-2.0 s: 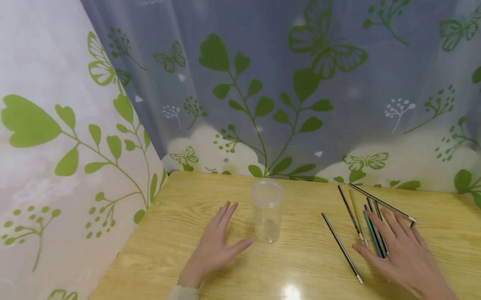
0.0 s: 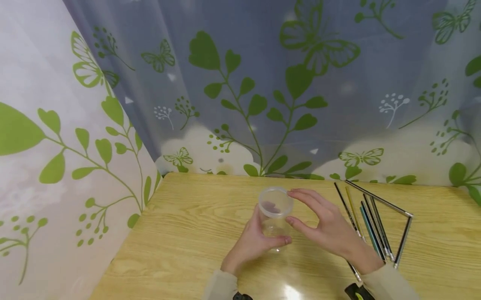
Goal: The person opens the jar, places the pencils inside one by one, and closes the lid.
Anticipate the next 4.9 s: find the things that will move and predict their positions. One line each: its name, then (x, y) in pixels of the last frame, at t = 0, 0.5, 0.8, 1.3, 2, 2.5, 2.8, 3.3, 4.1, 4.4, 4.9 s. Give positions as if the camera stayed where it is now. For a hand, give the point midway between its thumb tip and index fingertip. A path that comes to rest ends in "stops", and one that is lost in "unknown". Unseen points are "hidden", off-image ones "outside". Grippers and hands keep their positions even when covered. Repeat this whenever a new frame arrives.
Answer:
right hand: (287, 204) (273, 202) (270, 198) (268, 199) (266, 201) (267, 200) (277, 199) (280, 198) (284, 199) stops

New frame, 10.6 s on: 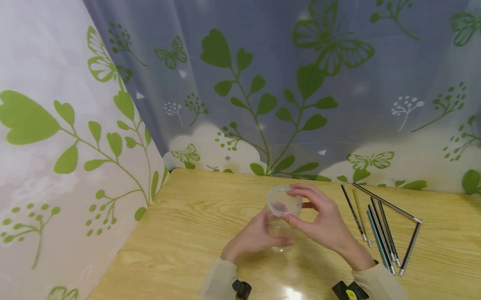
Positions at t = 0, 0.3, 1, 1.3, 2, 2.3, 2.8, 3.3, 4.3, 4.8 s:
clear plastic jar: (282, 224) (280, 223) (281, 221) (281, 221) (282, 219) (282, 218) (283, 219) (279, 217) stops
round translucent jar lid: (285, 200) (283, 199) (286, 197) (291, 198) (304, 202) (308, 205) (314, 211) (323, 222) (318, 243) (315, 257)
right hand: (285, 203) (283, 203) (287, 200) (291, 202) (303, 206) (305, 209) (314, 217) (322, 226) (315, 245) (311, 256)

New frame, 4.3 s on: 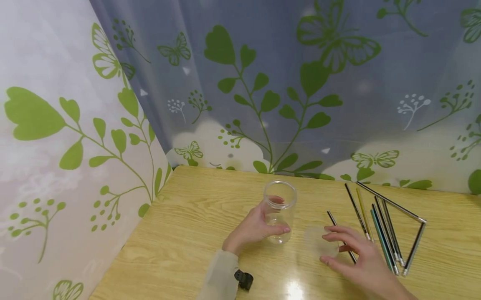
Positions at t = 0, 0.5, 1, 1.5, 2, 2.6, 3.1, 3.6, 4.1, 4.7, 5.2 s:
round translucent jar lid: (321, 242) (318, 256) (315, 268) (308, 275) (305, 277) stops
dark blue striped pencil: (347, 246) (347, 246) (347, 246) (347, 246) (347, 246) (347, 246) (347, 246) (347, 247) (347, 246) (349, 242) (351, 223)
right hand: (318, 243) (313, 255) (311, 265) (306, 275) (304, 279) (309, 261) (331, 231) (336, 227) (336, 228) (338, 224) (344, 212)

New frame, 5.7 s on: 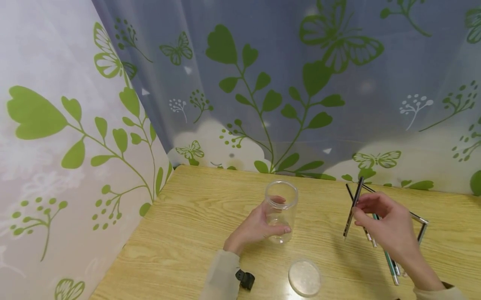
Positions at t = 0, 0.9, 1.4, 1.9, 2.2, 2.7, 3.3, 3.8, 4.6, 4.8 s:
dark blue striped pencil: (353, 208) (359, 178) (352, 170) (337, 169) (323, 173) (310, 175) (305, 176) (304, 177) (287, 198) (285, 202)
right hand: (349, 203) (355, 180) (347, 173) (332, 173) (320, 175) (309, 176) (306, 169) (310, 166) (301, 174) (298, 178)

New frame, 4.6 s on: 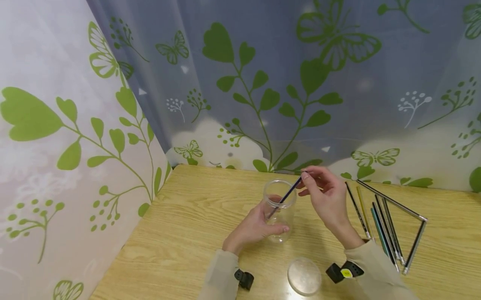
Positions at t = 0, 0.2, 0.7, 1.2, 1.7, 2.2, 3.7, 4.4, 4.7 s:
dark blue striped pencil: (286, 197) (284, 201) (280, 206) stops
right hand: (299, 173) (296, 177) (292, 182) (301, 181) (323, 185) (347, 189) (388, 189) (388, 196) (388, 197)

